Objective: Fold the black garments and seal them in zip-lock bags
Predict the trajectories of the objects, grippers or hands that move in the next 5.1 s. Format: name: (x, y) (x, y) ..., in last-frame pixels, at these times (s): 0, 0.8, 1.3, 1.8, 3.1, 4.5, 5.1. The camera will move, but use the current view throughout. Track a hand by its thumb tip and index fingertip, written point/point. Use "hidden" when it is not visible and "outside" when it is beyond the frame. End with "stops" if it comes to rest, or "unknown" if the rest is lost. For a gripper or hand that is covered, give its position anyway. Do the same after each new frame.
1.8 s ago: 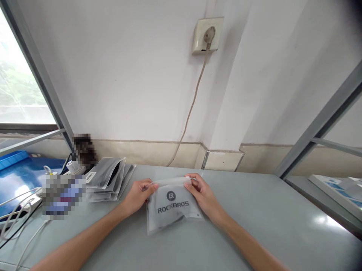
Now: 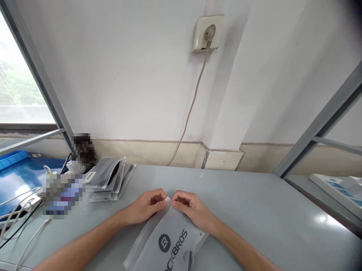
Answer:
frosted ROCKBROS zip-lock bag with black garment: (167, 242) (177, 186) (165, 189) (175, 202) (186, 192) (189, 182) (189, 182)
zip-lock bag with black garment and barcode label: (103, 172) (103, 172) (103, 172) (103, 172) (145, 195) (169, 219) (171, 244)
left hand: (170, 201)/(166, 209) (159, 184)/(158, 177) (160, 196)/(163, 186) (152, 183)/(158, 181) (148, 187)/(147, 175) (160, 186)/(159, 190) (169, 201)/(166, 206)
right hand: (171, 201)/(175, 209) (194, 177)/(195, 185) (177, 189)/(181, 196) (178, 190)/(178, 185) (192, 184)/(193, 172) (175, 198)/(172, 202) (174, 196)/(174, 201)

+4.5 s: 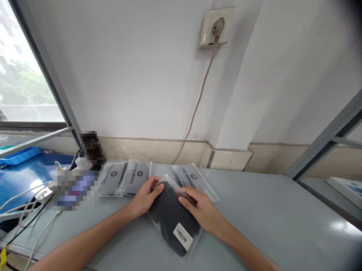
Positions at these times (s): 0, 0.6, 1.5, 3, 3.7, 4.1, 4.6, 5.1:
zip-lock bag with black garment and barcode label: (173, 216) (174, 240) (172, 243) (170, 252) (172, 228) (169, 219) (164, 210) (175, 218)
left hand: (165, 184)/(163, 187) (173, 199)/(170, 204) (174, 197)/(172, 204) (176, 201)/(173, 205) (162, 180)/(161, 183) (158, 176)/(157, 178) (150, 170)/(152, 175) (147, 181)/(146, 176)
right hand: (179, 196)/(176, 200) (178, 194)/(178, 199) (175, 200)/(180, 209) (175, 199)/(178, 204) (178, 199)/(184, 207) (178, 199)/(186, 207) (184, 201)/(191, 207) (189, 203)/(193, 205)

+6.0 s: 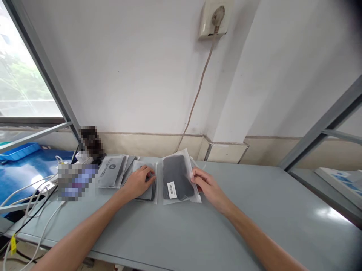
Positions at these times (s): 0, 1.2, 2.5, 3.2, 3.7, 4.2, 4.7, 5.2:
stack of ROCKBROS bagged garments: (112, 172) (112, 172) (112, 172) (132, 175) (146, 183) (171, 179) stops
small bunch of ROCKBROS bagged garments: (144, 181) (153, 182) (168, 186) (172, 182) (171, 183) hidden hidden hidden
left hand: (154, 176)/(154, 175) (151, 173)/(140, 173) (164, 177)/(168, 173) (134, 164)/(128, 157) (153, 168)/(147, 165) (162, 197)/(159, 163) (163, 190)/(158, 164) (163, 186)/(161, 166)
right hand: (191, 178)/(199, 183) (191, 176)/(195, 172) (176, 184)/(178, 172) (179, 176)/(180, 172) (179, 179)/(179, 173) (179, 186)/(180, 170) (176, 192)/(186, 163) (176, 191)/(184, 172)

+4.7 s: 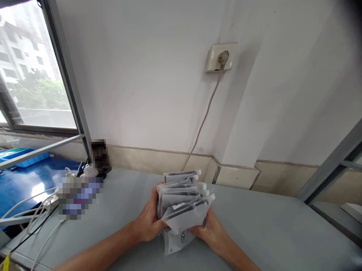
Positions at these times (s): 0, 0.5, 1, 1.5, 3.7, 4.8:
left hand: (173, 217)/(167, 185) (172, 211)/(170, 187) (170, 251)/(155, 178) (173, 223)/(155, 177) (177, 223)/(171, 187) (178, 216)/(175, 193)
right hand: (186, 221)/(196, 186) (187, 219)/(194, 196) (186, 219)/(195, 197) (185, 219)/(194, 196) (185, 221)/(193, 196) (187, 207)/(190, 194)

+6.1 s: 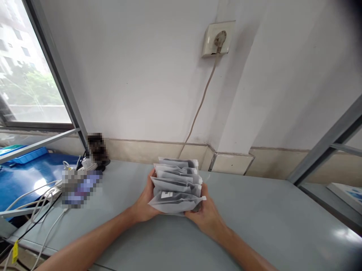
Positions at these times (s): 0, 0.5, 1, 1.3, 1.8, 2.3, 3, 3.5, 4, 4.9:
stack of ROCKBROS bagged garments: (178, 187) (175, 189) (172, 192) (171, 197) (179, 188) (182, 194) (182, 199) (181, 199) (181, 202) (180, 204)
left hand: (172, 211)/(157, 166) (167, 205)/(161, 170) (162, 181)/(158, 176) (160, 176)/(159, 174) (175, 209)/(170, 180) (176, 211)/(176, 185) (168, 185)/(163, 172) (168, 184)/(163, 169) unknown
right hand: (185, 207)/(190, 180) (184, 208)/(186, 184) (175, 213)/(180, 183) (175, 211)/(177, 185) (179, 202)/(184, 182) (194, 183)/(194, 177) (191, 182)/(190, 175) (196, 181)/(189, 173) (193, 182)/(188, 173) (183, 199)/(181, 177)

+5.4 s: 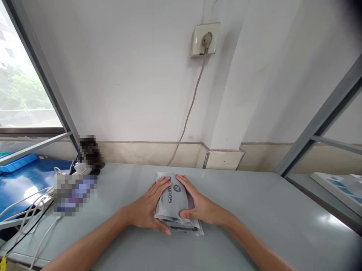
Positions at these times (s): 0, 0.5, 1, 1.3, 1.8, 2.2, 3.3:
stack of ROCKBROS bagged garments: (176, 203) (176, 201) (176, 199) (176, 198) (173, 195) (171, 184) (174, 188)
left hand: (169, 239)/(172, 183) (161, 197)/(171, 183) (155, 179)/(156, 177) (157, 178)/(156, 178) (168, 198)/(160, 174) (167, 201)/(160, 173) unknown
right hand: (180, 215)/(179, 177) (182, 194)/(178, 176) (188, 180)/(189, 190) (186, 182)/(186, 187) (186, 188)/(188, 171) (182, 193)/(181, 173) (174, 206)/(179, 180)

